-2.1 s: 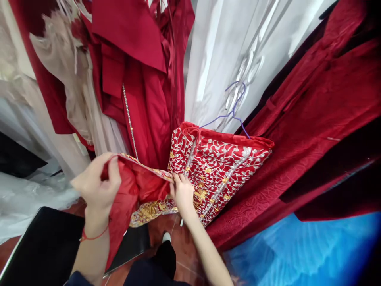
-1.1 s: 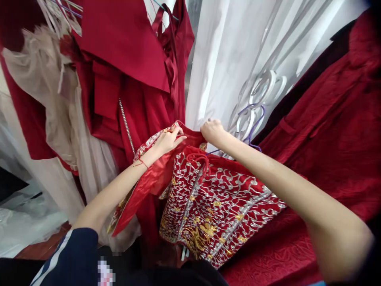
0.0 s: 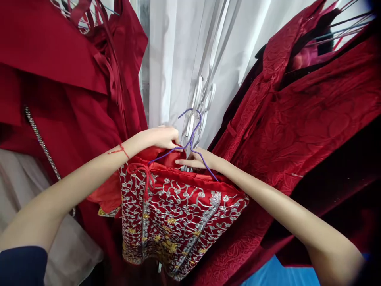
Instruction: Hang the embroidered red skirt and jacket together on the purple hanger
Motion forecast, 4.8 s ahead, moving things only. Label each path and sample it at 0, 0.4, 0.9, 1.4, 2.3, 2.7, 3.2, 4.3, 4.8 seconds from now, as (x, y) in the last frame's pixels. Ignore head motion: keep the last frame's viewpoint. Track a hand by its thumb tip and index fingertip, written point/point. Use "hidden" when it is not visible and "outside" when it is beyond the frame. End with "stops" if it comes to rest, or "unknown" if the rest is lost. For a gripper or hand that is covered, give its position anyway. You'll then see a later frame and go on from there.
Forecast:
red and gold embroidered jacket: (152, 157) (125, 149) (154, 155) (132, 201) (122, 163) (148, 212) (141, 187) (120, 206) (120, 208)
left hand: (180, 149)/(172, 151) (149, 130)/(145, 117) (113, 145)/(112, 145) (166, 201)/(163, 196) (105, 147)/(103, 155) (166, 185)/(164, 166) (115, 168)/(118, 162) (137, 169)/(112, 164) (136, 167)/(115, 164)
right hand: (177, 162)/(189, 168) (204, 149)/(201, 151) (210, 148)/(214, 152) (209, 147)/(212, 154) (207, 150)/(214, 156) (209, 146)/(215, 151) (210, 145)/(215, 149) (205, 166)/(215, 158) (219, 161)/(219, 165)

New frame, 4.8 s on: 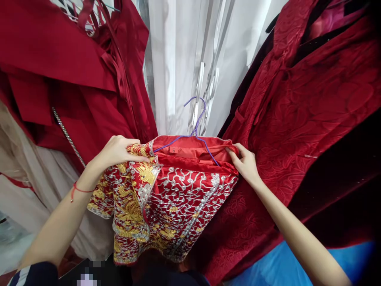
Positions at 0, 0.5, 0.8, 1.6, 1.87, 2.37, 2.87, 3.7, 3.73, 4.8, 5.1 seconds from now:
red and gold embroidered jacket: (137, 191) (147, 181) (154, 181) (146, 180) (147, 179) (148, 192) (282, 222) (141, 211) (142, 210) (292, 212) (219, 191)
left hand: (148, 156)/(129, 153) (152, 154)/(136, 156) (166, 155)/(148, 161) (162, 142)/(155, 146) (162, 142)/(154, 147) (163, 146)/(155, 151) (161, 145)/(154, 149) (167, 152)/(162, 149) (169, 153)/(163, 148) (219, 147)/(207, 139) (207, 140)/(212, 139)
right hand: (227, 148)/(227, 151) (253, 144)/(249, 145) (258, 141)/(254, 145) (247, 170)/(253, 168) (265, 177)/(259, 173) (291, 191)/(288, 186) (327, 200)/(310, 193) (249, 212)/(245, 205) (257, 211)/(252, 206) outside/(376, 232) (206, 230)/(199, 225)

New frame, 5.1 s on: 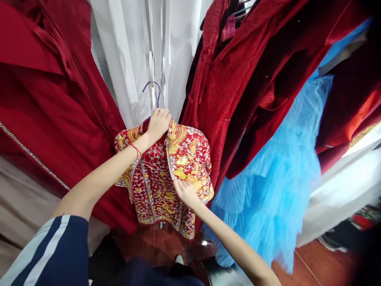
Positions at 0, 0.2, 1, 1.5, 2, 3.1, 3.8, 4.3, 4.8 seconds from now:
red and gold embroidered jacket: (182, 157) (173, 164) (170, 169) (170, 171) (170, 170) (162, 169) (166, 167) (138, 172) (156, 165)
left hand: (168, 121)/(172, 120) (165, 122)/(169, 112) (170, 202)/(169, 199) (166, 204)/(165, 199) (183, 213)/(180, 207) (159, 205)/(159, 201) (129, 200)/(130, 197) unknown
right hand: (176, 187)/(172, 186) (163, 182)/(160, 179) (200, 175)/(199, 168) (220, 178)/(229, 189) (183, 147)/(189, 140) (184, 139)/(190, 134) (106, 161)/(111, 168) (88, 154)/(91, 148) (145, 164)/(154, 172)

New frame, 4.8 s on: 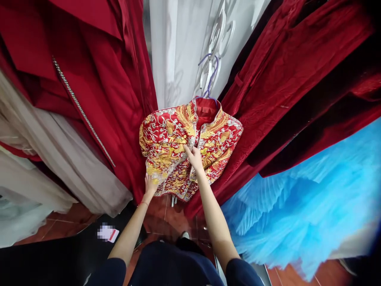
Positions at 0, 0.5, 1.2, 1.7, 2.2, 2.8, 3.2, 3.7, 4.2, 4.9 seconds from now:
left hand: (161, 180)/(157, 174) (151, 149)/(142, 136) (130, 141)/(124, 139) (166, 133)/(155, 113) (168, 122)/(159, 112) (170, 176)/(170, 176) (176, 185)/(175, 184) (178, 190)/(179, 189) unknown
right hand: (183, 144)/(189, 153) (163, 167)/(169, 173) (188, 176)/(184, 177) (196, 171)/(196, 177) (193, 171)/(195, 173) (193, 177)/(190, 179) (192, 178)/(188, 180) (195, 185)/(192, 183) (192, 204)/(190, 207) (179, 210)/(182, 208)

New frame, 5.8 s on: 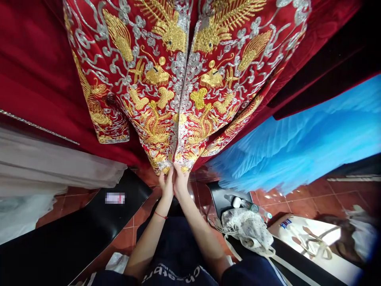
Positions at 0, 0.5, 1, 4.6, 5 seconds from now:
red and gold embroidered jacket: (182, 83) (183, 81) (182, 77) (197, 78) (190, 95)
right hand: (175, 164)/(174, 162) (185, 171)/(181, 178) (178, 165)/(178, 169) (186, 56)/(178, 75) (189, 28)/(182, 50)

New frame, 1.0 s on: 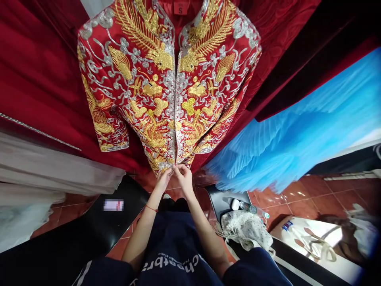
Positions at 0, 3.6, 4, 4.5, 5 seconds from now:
red and gold embroidered jacket: (174, 87) (183, 89) (182, 103) (188, 78) (185, 71)
right hand: (174, 165)/(174, 169) (173, 73)/(167, 88) (173, 54)/(169, 69) (174, 65)/(169, 84) (176, 62)/(173, 86)

